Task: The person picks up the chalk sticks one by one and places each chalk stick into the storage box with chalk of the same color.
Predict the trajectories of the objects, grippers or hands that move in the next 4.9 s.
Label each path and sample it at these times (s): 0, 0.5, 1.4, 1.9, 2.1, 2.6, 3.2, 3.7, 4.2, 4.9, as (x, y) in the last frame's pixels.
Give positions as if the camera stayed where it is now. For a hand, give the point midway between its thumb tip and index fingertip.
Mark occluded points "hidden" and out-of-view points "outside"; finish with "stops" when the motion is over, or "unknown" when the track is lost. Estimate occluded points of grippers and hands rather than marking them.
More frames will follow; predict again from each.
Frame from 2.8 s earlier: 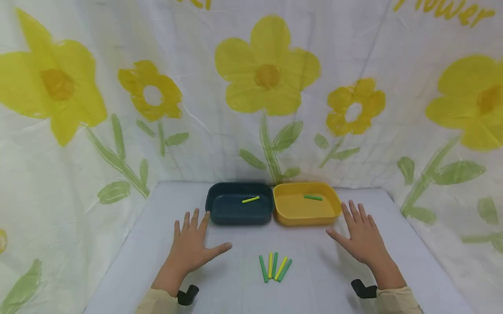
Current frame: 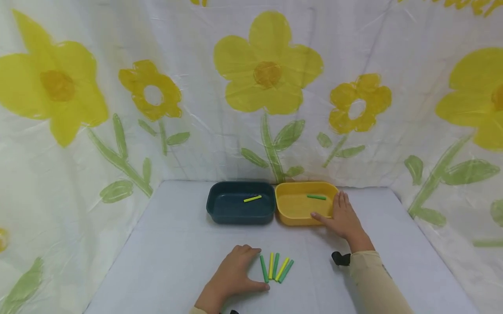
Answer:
green chalk stick: (264, 269) (264, 268) (264, 266) (263, 259) (265, 259) (271, 250) (281, 235) (286, 221) (288, 218) (294, 214)
left hand: (263, 269) (263, 270) (263, 267) (262, 263) (264, 260) (269, 251) (279, 235) (284, 221) (287, 219) (291, 215)

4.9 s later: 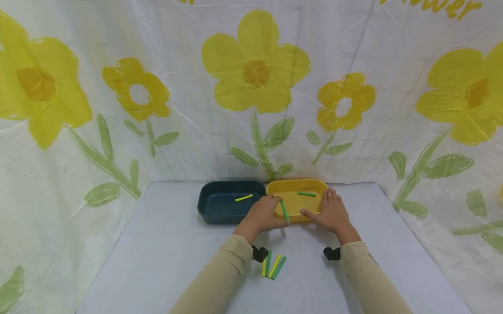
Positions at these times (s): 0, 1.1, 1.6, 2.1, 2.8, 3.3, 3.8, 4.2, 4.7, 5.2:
left hand: (283, 212) (281, 205) (281, 203) (282, 207) (281, 218) (274, 233) (269, 252) (270, 259) (269, 265) (268, 265)

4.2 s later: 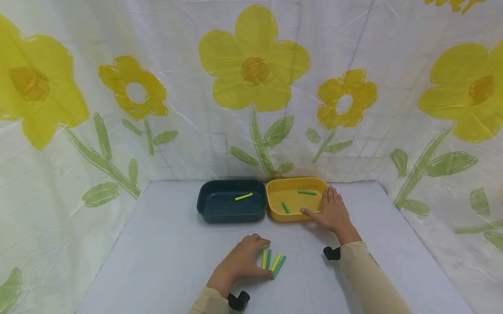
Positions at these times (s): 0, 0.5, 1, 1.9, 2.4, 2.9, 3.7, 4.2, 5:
green chalk stick: (269, 260) (269, 260) (268, 262) (269, 261) (269, 259) (270, 258) (272, 245) (270, 236) (273, 224)
left hand: (269, 259) (269, 265) (268, 265) (269, 263) (269, 261) (269, 259) (270, 245) (268, 236) (271, 224)

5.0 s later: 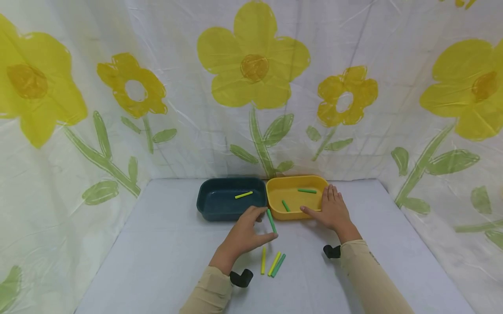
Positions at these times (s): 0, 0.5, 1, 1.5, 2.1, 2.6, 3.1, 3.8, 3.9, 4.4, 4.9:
green chalk stick: (272, 222) (274, 218) (276, 215) (277, 213) (279, 211) (281, 210) (280, 209) (281, 207) stops
left hand: (270, 223) (272, 218) (274, 215) (276, 213) (277, 212) (279, 210) (279, 209) (279, 207) stops

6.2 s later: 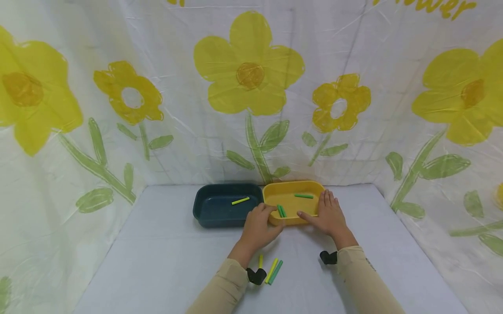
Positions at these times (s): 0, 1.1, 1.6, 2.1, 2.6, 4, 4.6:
green chalk stick: (276, 272) (276, 272) (276, 272) (276, 272) (276, 271) (277, 242) (271, 228)
left hand: (278, 217) (280, 247) (280, 270) (276, 275) (276, 275) (277, 241) (270, 227)

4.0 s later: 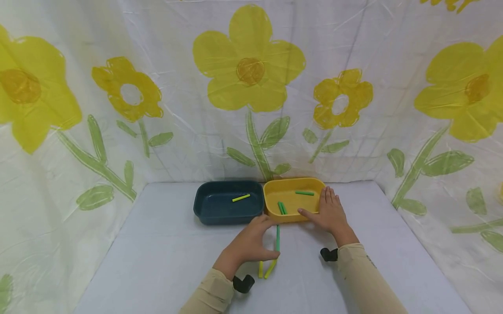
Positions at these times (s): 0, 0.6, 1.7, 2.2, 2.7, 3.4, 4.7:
green chalk stick: (277, 239) (272, 225) (269, 215) (272, 212) stops
left hand: (278, 238) (270, 225) (267, 213) (271, 211) (272, 211) (273, 208) (273, 205)

